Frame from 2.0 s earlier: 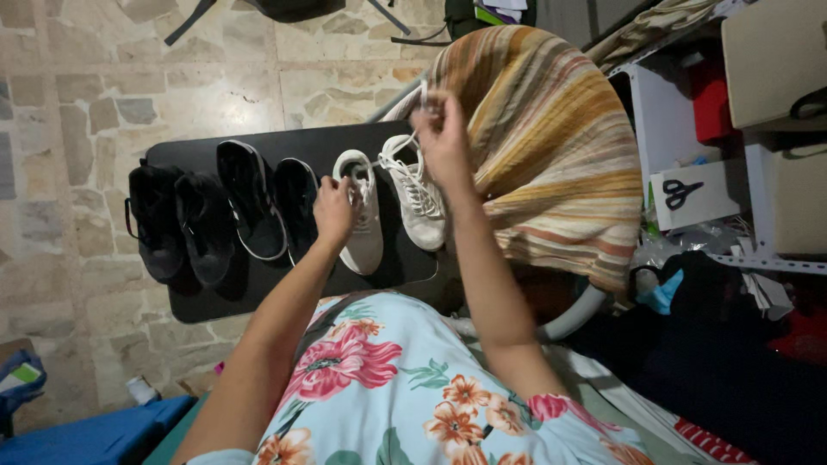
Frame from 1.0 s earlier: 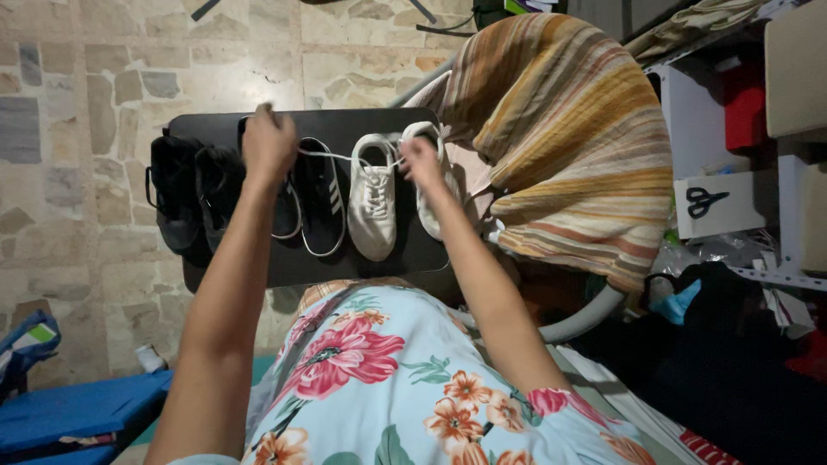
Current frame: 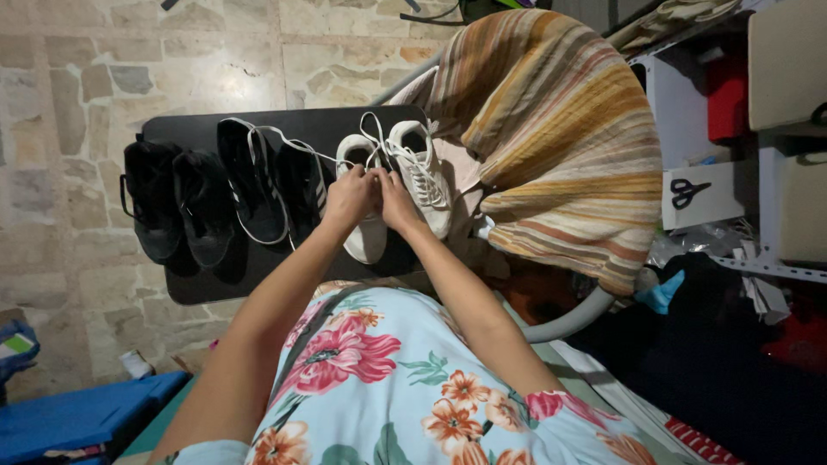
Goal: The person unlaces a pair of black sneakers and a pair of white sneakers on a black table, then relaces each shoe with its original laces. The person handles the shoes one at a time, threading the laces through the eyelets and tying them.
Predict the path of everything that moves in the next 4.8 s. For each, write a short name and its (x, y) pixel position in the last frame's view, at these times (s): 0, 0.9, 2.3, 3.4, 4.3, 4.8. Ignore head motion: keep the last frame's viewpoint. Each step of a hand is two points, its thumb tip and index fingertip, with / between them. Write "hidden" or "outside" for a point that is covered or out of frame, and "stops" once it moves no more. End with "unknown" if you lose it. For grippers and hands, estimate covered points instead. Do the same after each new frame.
white shoelace: (371, 168) (362, 179) (363, 190) (373, 200) stops
left hand: (374, 188)/(373, 175) (346, 168)/(345, 180) (359, 213)/(344, 158) (372, 202)/(369, 196) (365, 185)/(374, 193) (363, 191)/(368, 202)
right hand: (379, 199)/(373, 175) (374, 202)/(380, 170) (408, 177)/(390, 190) (380, 215)/(396, 188) (373, 214)/(406, 187) (376, 210)/(390, 203)

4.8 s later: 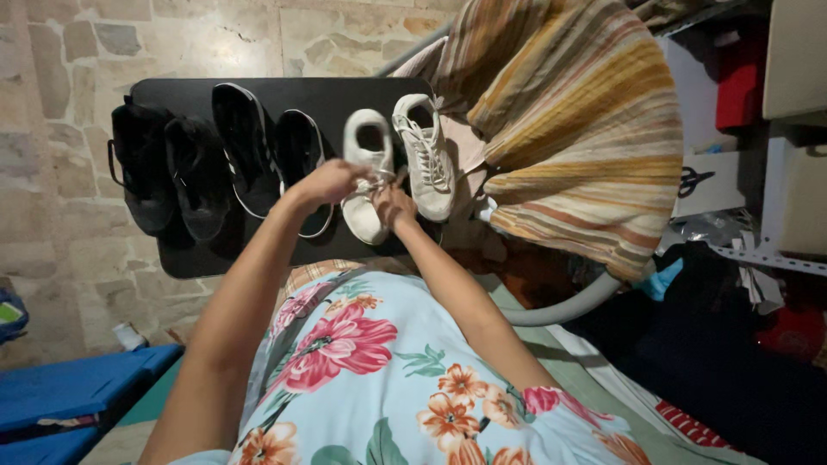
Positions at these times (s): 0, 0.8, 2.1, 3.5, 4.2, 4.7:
white sneaker: (368, 178) (365, 174) (357, 176) (351, 176) (359, 185) (357, 181)
white shoelace: (370, 185) (351, 174) (363, 172) (357, 161) (362, 188) (356, 184)
left hand: (364, 172)/(369, 184) (332, 147)/(341, 166) (363, 168)/(356, 167) (340, 156)/(341, 150) (345, 163)/(343, 154) (346, 163)/(348, 151)
right hand: (374, 193)/(389, 185) (367, 183)/(405, 163) (369, 183)/(364, 175) (353, 182)/(358, 176) (368, 195)/(367, 214) (367, 186)/(352, 197)

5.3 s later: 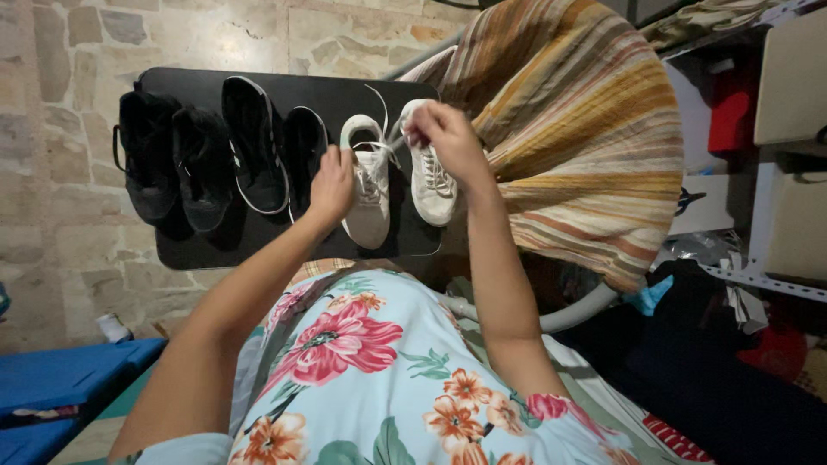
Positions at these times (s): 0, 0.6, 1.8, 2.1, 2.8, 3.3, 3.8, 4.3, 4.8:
white sneaker: (366, 182) (362, 182) (361, 188) (359, 188) (355, 185) (358, 191) (355, 191) stops
white shoelace: (377, 161) (372, 164) (371, 163) (370, 169) (362, 166) (362, 176) (360, 178) (360, 180) (360, 188)
left hand: (349, 175)/(352, 165) (364, 191)/(362, 185) (362, 185)/(362, 179) (364, 189)/(362, 179) (355, 192)/(356, 185) (365, 190)/(362, 192) (361, 188)/(357, 190) (358, 201)/(361, 196) (347, 178)/(344, 163)
right hand: (418, 109)/(413, 130) (372, 203)/(388, 173) (373, 191)/(391, 174) (388, 188)/(392, 174) (366, 173)/(380, 144) (363, 177)/(379, 144) (363, 179)/(386, 150) (361, 177)/(387, 147) (370, 175)/(388, 153)

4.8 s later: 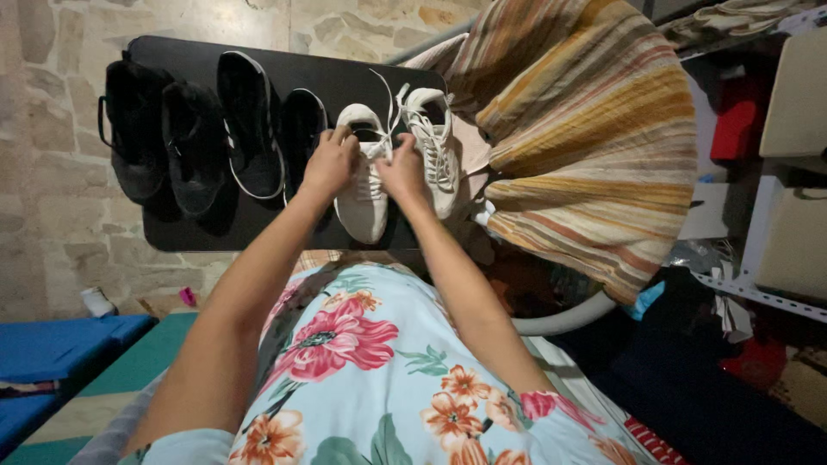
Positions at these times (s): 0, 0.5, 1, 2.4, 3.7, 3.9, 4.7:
left hand: (359, 159)/(357, 143) (357, 165)/(352, 136) (358, 162)/(352, 143) (362, 169)/(356, 155) (360, 173)/(368, 169) (334, 164)/(343, 166) (377, 192)/(376, 148)
right hand: (382, 157)/(403, 136) (389, 169)/(381, 156) (394, 141)/(388, 147) (369, 181)/(370, 172) (365, 130)/(367, 129) (378, 181)/(379, 163) (378, 168)/(384, 178)

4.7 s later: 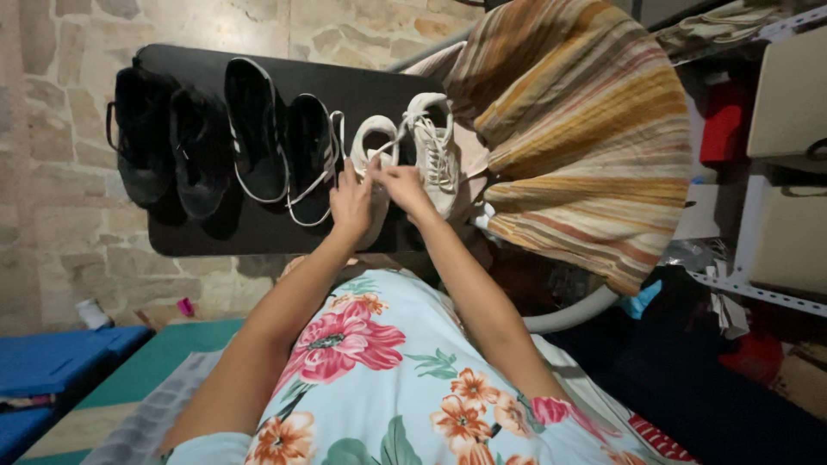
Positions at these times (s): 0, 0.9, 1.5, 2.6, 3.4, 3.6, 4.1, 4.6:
white sneaker: (371, 181) (381, 177) (376, 175) (375, 175) (385, 167) (399, 171) (408, 176) (413, 178)
white shoelace: (372, 163) (406, 148) (375, 159) (377, 176) (417, 178) (414, 186) (424, 184) (429, 171)
left hand: (375, 197)/(374, 153) (379, 191)/(381, 180) (416, 184)/(408, 177) (392, 145)/(392, 118) (363, 161)/(370, 155) (378, 177)/(384, 172) (409, 162)/(408, 157) (413, 130)/(407, 110)
right hand: (376, 173)/(383, 183) (426, 172)/(451, 145) (383, 187)/(401, 175) (373, 177)/(381, 169) (471, 167)/(459, 186) (444, 162)/(440, 172) (438, 170)/(429, 179) (512, 131)/(499, 134)

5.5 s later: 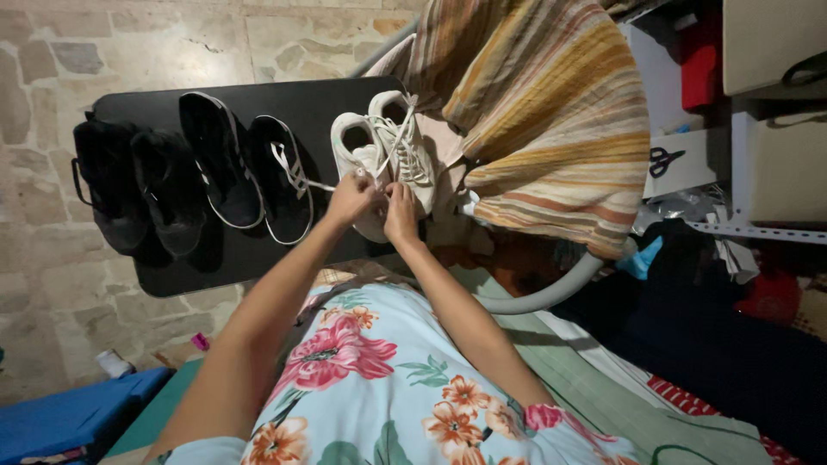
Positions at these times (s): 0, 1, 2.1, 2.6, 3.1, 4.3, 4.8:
white sneaker: (363, 177) (354, 181) (344, 174) (340, 179) stops
white shoelace: (372, 182) (350, 192) (345, 178) (330, 185) (345, 184) (344, 187) (328, 196)
left hand: (373, 189)/(369, 187) (363, 142)/(362, 162) (341, 184)/(334, 171) (349, 205)/(344, 163) (352, 215)/(337, 160) (345, 200)/(343, 197) (335, 152)/(337, 164)
right hand: (389, 206)/(388, 187) (382, 196)/(385, 193) (361, 194)/(355, 181) (340, 195)/(345, 196) (408, 156)/(400, 173) (358, 208)/(361, 192) (346, 204)/(363, 187)

